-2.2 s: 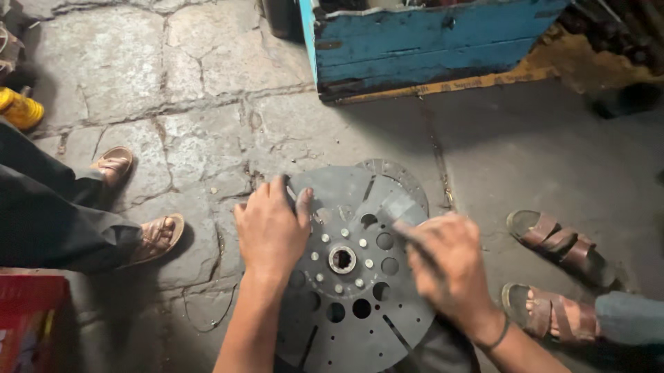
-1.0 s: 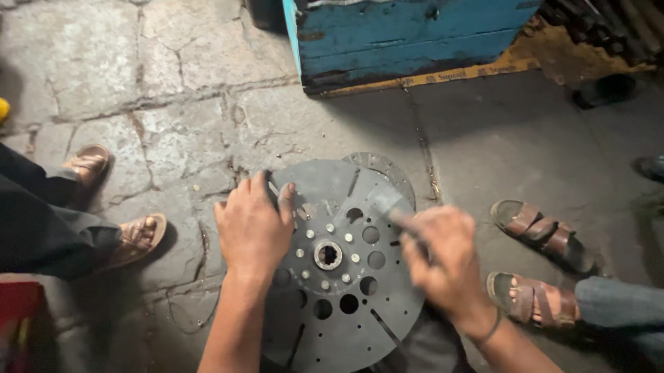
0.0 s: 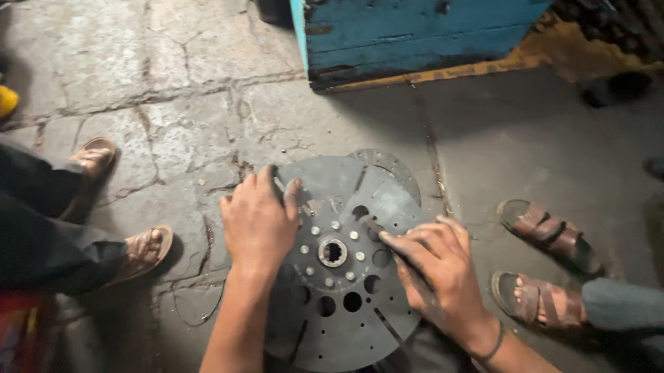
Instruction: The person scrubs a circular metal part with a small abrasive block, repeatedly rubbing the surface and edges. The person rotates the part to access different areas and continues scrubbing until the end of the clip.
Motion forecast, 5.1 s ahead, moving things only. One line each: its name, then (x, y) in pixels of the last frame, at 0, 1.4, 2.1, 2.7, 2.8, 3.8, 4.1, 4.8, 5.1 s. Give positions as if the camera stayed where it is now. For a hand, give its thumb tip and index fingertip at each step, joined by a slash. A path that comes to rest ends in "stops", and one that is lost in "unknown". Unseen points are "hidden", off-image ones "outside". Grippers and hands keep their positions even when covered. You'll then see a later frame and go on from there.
flat gray scraping tool: (407, 263) (449, 239) (437, 230) (430, 242) (406, 264) (424, 261) (410, 269) (408, 261) (401, 259)
right hand: (401, 257)/(390, 229) (433, 230)/(431, 207) (422, 233)/(418, 210) (415, 236)/(407, 212) (404, 256)/(391, 230) (411, 248)/(401, 222) (401, 253)/(390, 225) (396, 246)/(383, 216) (387, 255)/(376, 223)

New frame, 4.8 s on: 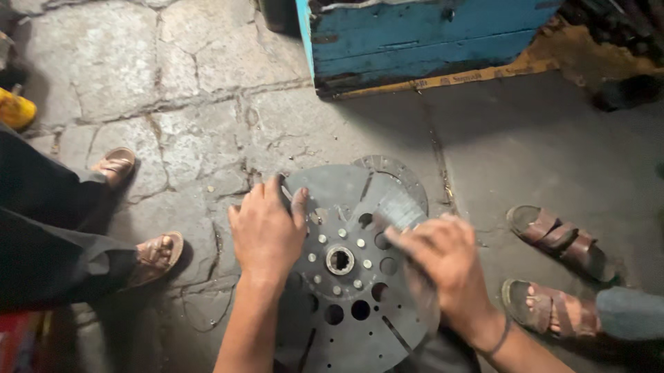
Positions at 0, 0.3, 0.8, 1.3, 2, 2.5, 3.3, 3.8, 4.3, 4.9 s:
flat gray scraping tool: (415, 271) (408, 270) (404, 271) (407, 273) (434, 263) (437, 253) (420, 268) (412, 270) (401, 270) (407, 256)
right hand: (403, 256)/(390, 226) (394, 265)/(383, 233) (387, 269)/(381, 231) (391, 262)/(381, 231) (422, 246)/(412, 223) (422, 240)/(414, 212) (410, 261)/(398, 224) (403, 260)/(391, 229) (382, 264)/(376, 226) (400, 246)/(382, 214)

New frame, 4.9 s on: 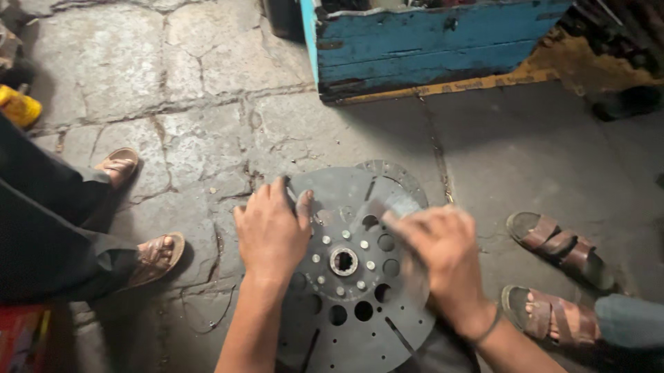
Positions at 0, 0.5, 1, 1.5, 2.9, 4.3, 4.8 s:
flat gray scraping tool: (411, 261) (463, 246) (468, 237) (462, 243) (448, 194) (411, 281) (402, 286)
left hand: (308, 195)/(283, 181) (351, 195)/(321, 148) (441, 246)/(442, 195) (370, 172)/(353, 130) (282, 256)/(255, 218) (336, 174)/(309, 188) (332, 174)/(307, 188)
right hand: (405, 251)/(387, 219) (440, 230)/(452, 206) (454, 236)/(469, 212) (444, 229)/(453, 207) (430, 180)/(420, 166) (395, 265)/(385, 235) (391, 274)/(382, 241)

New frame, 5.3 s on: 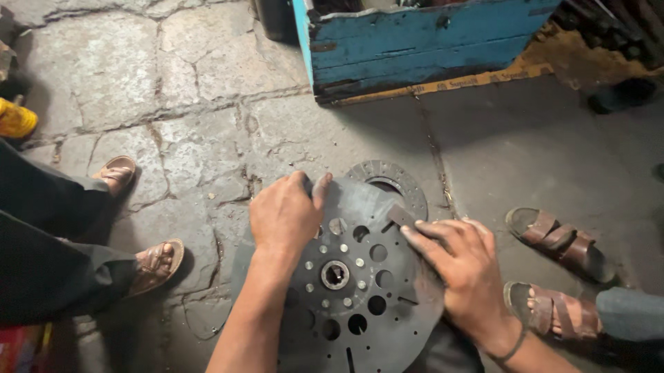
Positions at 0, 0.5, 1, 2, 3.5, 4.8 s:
flat gray scraping tool: (423, 265) (410, 284) (412, 287) (394, 298) (408, 244) (404, 248)
right hand: (411, 267)/(407, 229) (401, 272)/(388, 239) (396, 284)/(387, 242) (385, 289)/(369, 252) (393, 250)/(388, 211) (400, 236)/(387, 203)

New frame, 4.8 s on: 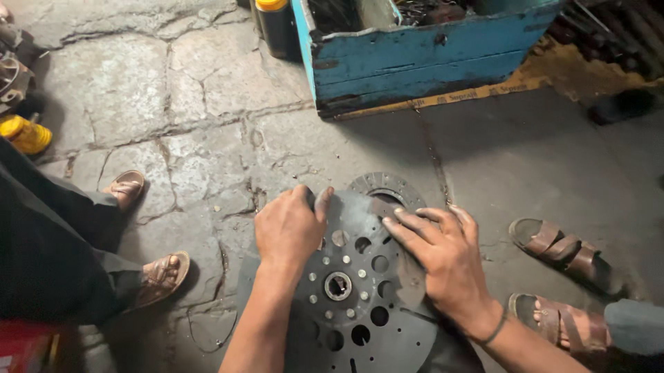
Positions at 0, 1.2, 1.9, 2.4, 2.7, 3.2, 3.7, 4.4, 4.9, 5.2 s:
gray perforated metal clutch disc: (337, 286) (336, 284) (336, 281) (339, 283) (340, 282) (343, 213) (339, 284) (339, 286) (338, 283) (331, 284)
flat gray scraping tool: (405, 259) (384, 268) (380, 245) (371, 256) (377, 241) (366, 210) (389, 250) (348, 250) (432, 233) (451, 233)
left hand: (326, 189)/(301, 204) (329, 190)/(306, 202) (321, 188)/(303, 201) (322, 187)/(304, 202) (323, 190)/(304, 205) (325, 195)/(304, 201) (320, 191)/(301, 204) (323, 190)/(304, 200) (348, 193)/(324, 161) (422, 240)/(422, 206)
right hand: (400, 247)/(387, 215) (371, 263)/(366, 225) (366, 246)/(364, 209) (361, 252)/(352, 213) (374, 246)/(370, 208) (369, 225)/(368, 206) (388, 254)/(389, 207) (364, 248)/(353, 204) (421, 235)/(438, 207) (438, 240)/(461, 212)

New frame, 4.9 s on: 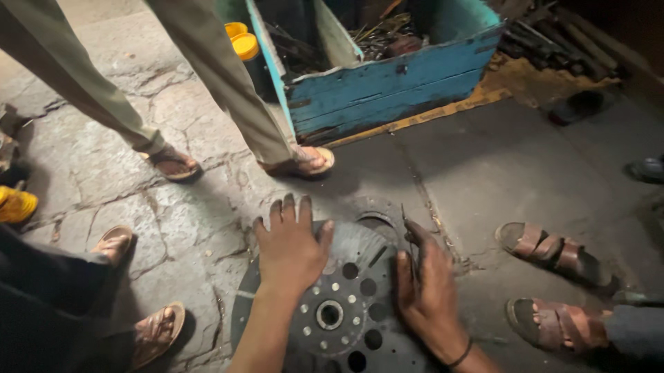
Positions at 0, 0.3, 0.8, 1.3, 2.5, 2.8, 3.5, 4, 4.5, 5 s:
flat gray scraping tool: (412, 253) (430, 250) (416, 259) (442, 263) (386, 272) (380, 285) (382, 288) (376, 296) stops
left hand: (331, 224)/(304, 197) (406, 261)/(402, 227) (375, 222)/(359, 184) (261, 251)/(257, 251) (300, 230)/(278, 242) stops
right hand: (402, 256)/(413, 227) (418, 259)/(436, 230) (406, 260)/(418, 231) (438, 255)/(430, 232) (378, 268)/(366, 242) (375, 276)/(359, 249) (369, 288)/(348, 259) (366, 298)/(344, 268) (369, 286)/(351, 255) (365, 280)/(346, 253)

